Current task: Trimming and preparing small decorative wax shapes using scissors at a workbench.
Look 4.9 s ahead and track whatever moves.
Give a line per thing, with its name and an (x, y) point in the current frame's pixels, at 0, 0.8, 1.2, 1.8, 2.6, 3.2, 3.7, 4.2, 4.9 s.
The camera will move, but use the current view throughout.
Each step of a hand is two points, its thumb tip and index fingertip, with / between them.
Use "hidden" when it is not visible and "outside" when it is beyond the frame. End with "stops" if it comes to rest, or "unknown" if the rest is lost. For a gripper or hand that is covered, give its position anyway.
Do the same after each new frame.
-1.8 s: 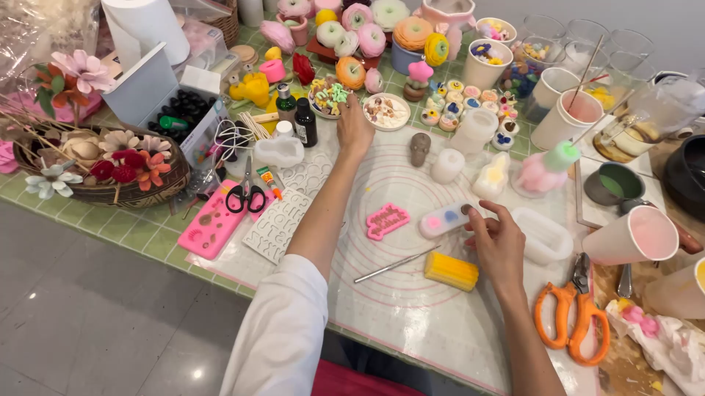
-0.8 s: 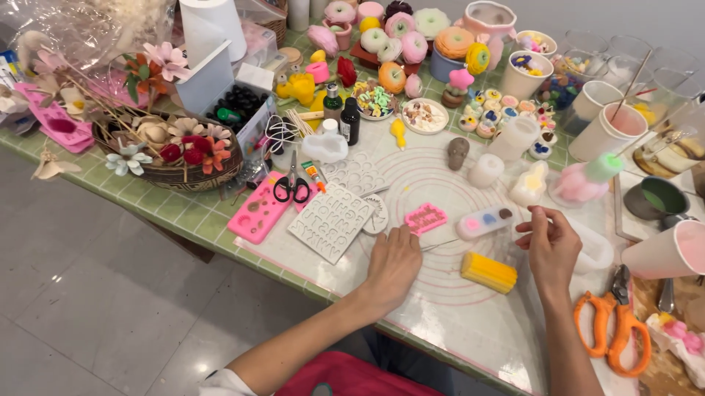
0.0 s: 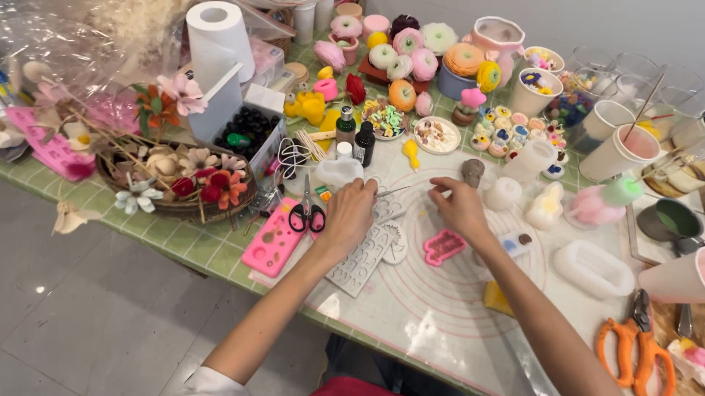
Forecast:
thin metal carving tool: (383, 194) (379, 187) (382, 190) (383, 189) (380, 186) (381, 189) (389, 190) (408, 227) (406, 231)
left hand: (371, 202)/(370, 195) (368, 194)/(366, 190) (375, 200)/(371, 198) (376, 198)/(372, 200) (374, 193)/(372, 190) (374, 195)/(372, 194) (380, 196)/(378, 194) (401, 234)/(399, 229) (395, 235)/(394, 234)
right hand: (432, 194)/(432, 184) (424, 200)/(421, 184) (416, 185)/(410, 171) (411, 188)/(405, 179) (406, 180)/(409, 179) (404, 184)/(401, 179) (415, 180)/(416, 177) outside (537, 258)/(533, 241)

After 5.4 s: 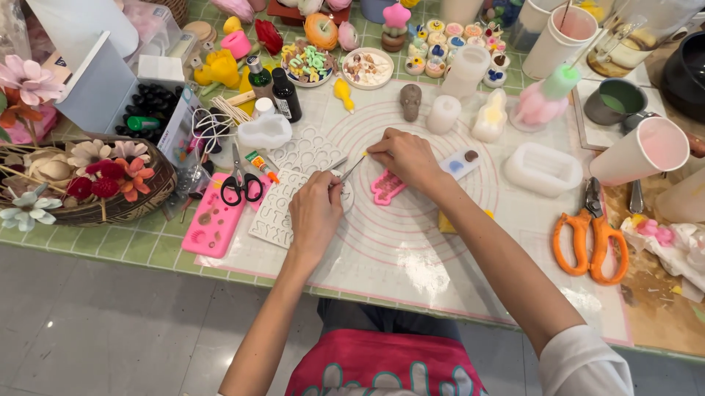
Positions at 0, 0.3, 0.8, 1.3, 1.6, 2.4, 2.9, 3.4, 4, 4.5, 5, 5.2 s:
thin metal carving tool: (344, 177) (343, 177) (345, 176) (349, 176) (348, 176) (349, 172) (407, 181) (352, 181) (353, 175) (352, 172) (352, 173) (356, 164)
left hand: (337, 185)/(335, 185) (338, 183)/(335, 183) (339, 184)/(336, 184) (341, 184)/(340, 183) (341, 182)/(341, 181) (343, 178)/(341, 178) (415, 184)/(411, 177) (347, 186)/(345, 185) (347, 179)/(346, 181) (346, 178)/(345, 180) (347, 175)/(346, 176) (349, 167)/(347, 168)
right hand: (374, 156)/(370, 151) (368, 158)/(364, 150) (377, 141)/(376, 137) (377, 153)/(374, 149) (376, 154)/(371, 151) (378, 152)/(376, 149) (618, 196)/(620, 187) outside (465, 167)/(462, 155) (384, 154)/(378, 148) (380, 151)/(381, 149) (404, 140)/(405, 136)

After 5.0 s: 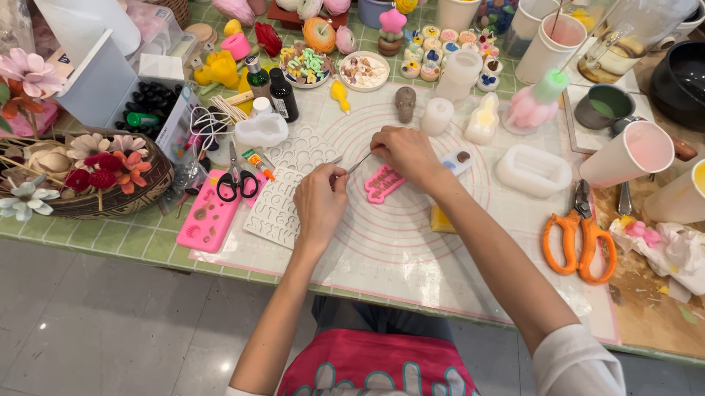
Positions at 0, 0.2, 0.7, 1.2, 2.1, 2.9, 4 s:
thin metal carving tool: (348, 173) (352, 163) (349, 167) (349, 169) (350, 170) (349, 168) (365, 134)
left hand: (343, 174)/(342, 175) (346, 166)/(344, 167) (344, 173)/(342, 173) (343, 175)/(342, 175) (343, 177)/(343, 177) (344, 173)/(343, 174) (357, 158)/(352, 146)
right hand: (376, 153)/(378, 151) (399, 141)/(400, 138) (556, 155)/(567, 161) (641, 207)/(637, 201) (379, 153)/(374, 149) (375, 149)/(377, 149) (669, 256)/(676, 257)

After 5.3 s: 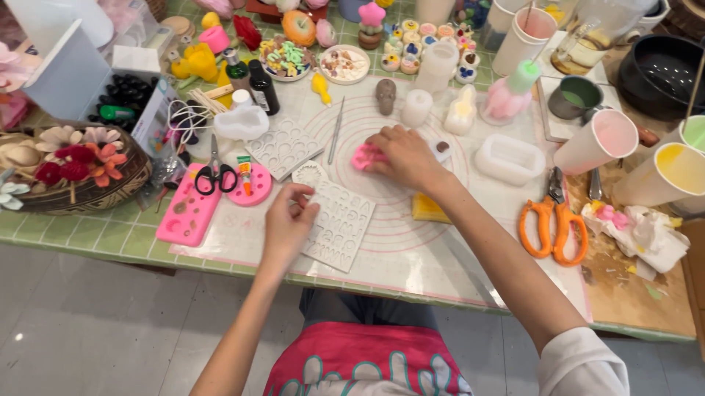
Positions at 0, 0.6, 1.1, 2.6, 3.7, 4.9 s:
white alphabet mold: (336, 225) (332, 226) (332, 227) (322, 218) stops
white oval flower mold: (310, 175) (304, 174) (281, 184) (262, 224) stops
small brown wax shape: (442, 146) (442, 146) (442, 146) (459, 148) hidden (452, 155)
left hand: (317, 207)/(311, 192) (315, 180)/(293, 182) (264, 173)/(262, 163) (444, 169)/(454, 128) (446, 148)/(438, 144) (441, 145)/(434, 136)
right hand: (367, 176)/(365, 151) (337, 216)/(342, 190) (338, 205)/(341, 186) (474, 149)/(454, 144) (463, 153)/(457, 154) (457, 165)/(452, 150)

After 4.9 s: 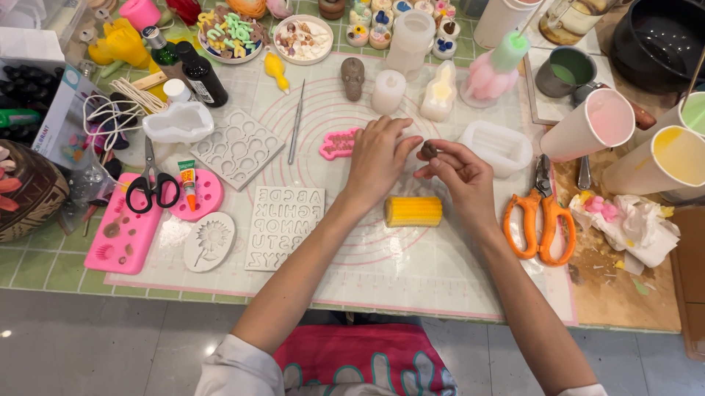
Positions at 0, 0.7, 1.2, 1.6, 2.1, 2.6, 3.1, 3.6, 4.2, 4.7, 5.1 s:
translucent oblong three-cavity mold: hidden hidden hidden hidden (399, 150) (410, 162) (417, 149) (381, 124) (380, 122) (408, 141) (409, 145)
small brown wax shape: (428, 151) (435, 146) (436, 147) (433, 151) (473, 138) (462, 146) (458, 151) (433, 165) (419, 167) stops
small blue wax shape: hidden hidden hidden hidden (404, 149) (410, 162) (409, 153) (397, 141) (383, 124) (418, 146) (423, 146)
left hand: (416, 139)/(409, 127) (426, 146)/(432, 135) (427, 147)/(433, 139) (425, 146)/(433, 139) (378, 133)/(382, 115) (407, 197)/(404, 147) (413, 174)/(417, 132) (394, 124)/(376, 104) (372, 108)/(376, 113) (414, 133)/(412, 137) (410, 131)/(414, 137)
right hand: (434, 163)/(429, 145) (436, 163)/(440, 137) (437, 163)/(437, 142) (437, 165)/(436, 144) (475, 149)/(465, 137) (464, 155)/(458, 139) (453, 158)/(452, 142) (433, 170)/(433, 155) (437, 163)/(435, 145) (418, 165)/(424, 140) (425, 161)/(433, 136)

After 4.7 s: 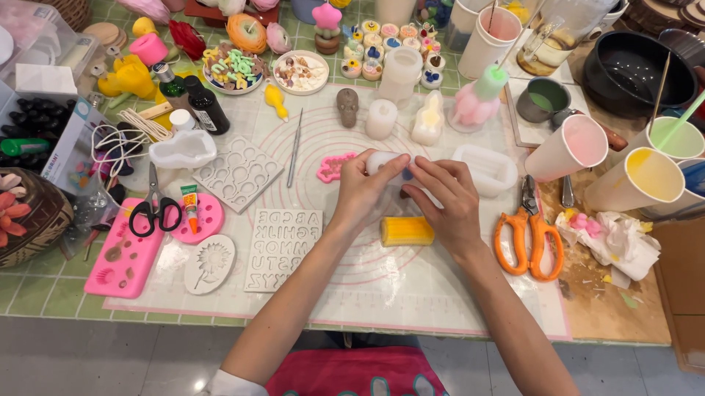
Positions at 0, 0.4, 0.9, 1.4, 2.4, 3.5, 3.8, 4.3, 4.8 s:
translucent oblong three-cavity mold: (397, 167) (398, 171) (397, 172) (399, 174) (371, 192) (374, 196) (367, 187) (367, 190) (389, 171)
small brown wax shape: (404, 194) (404, 194) (404, 194) (404, 194) (404, 194) (411, 183) stops
small blue wax shape: (407, 172) (411, 172) (411, 174) (420, 179) (431, 181) (389, 174) (390, 174) (390, 174) hidden
left hand: (402, 160)/(401, 163) (399, 158)/(403, 163) (394, 157)/(401, 164) (395, 160)/(399, 169) (373, 155)/(361, 144) (383, 165)/(391, 158) (357, 181)/(365, 163) (356, 209)/(368, 180) (387, 191)/(383, 160)
right hand: (407, 189)/(412, 166) (413, 185)/(419, 162) (413, 187)/(415, 164) (413, 192)/(419, 171) (426, 184)/(451, 156) (413, 189)/(414, 176) (412, 190)/(412, 183) (413, 183)/(415, 159) (430, 176)/(420, 162)

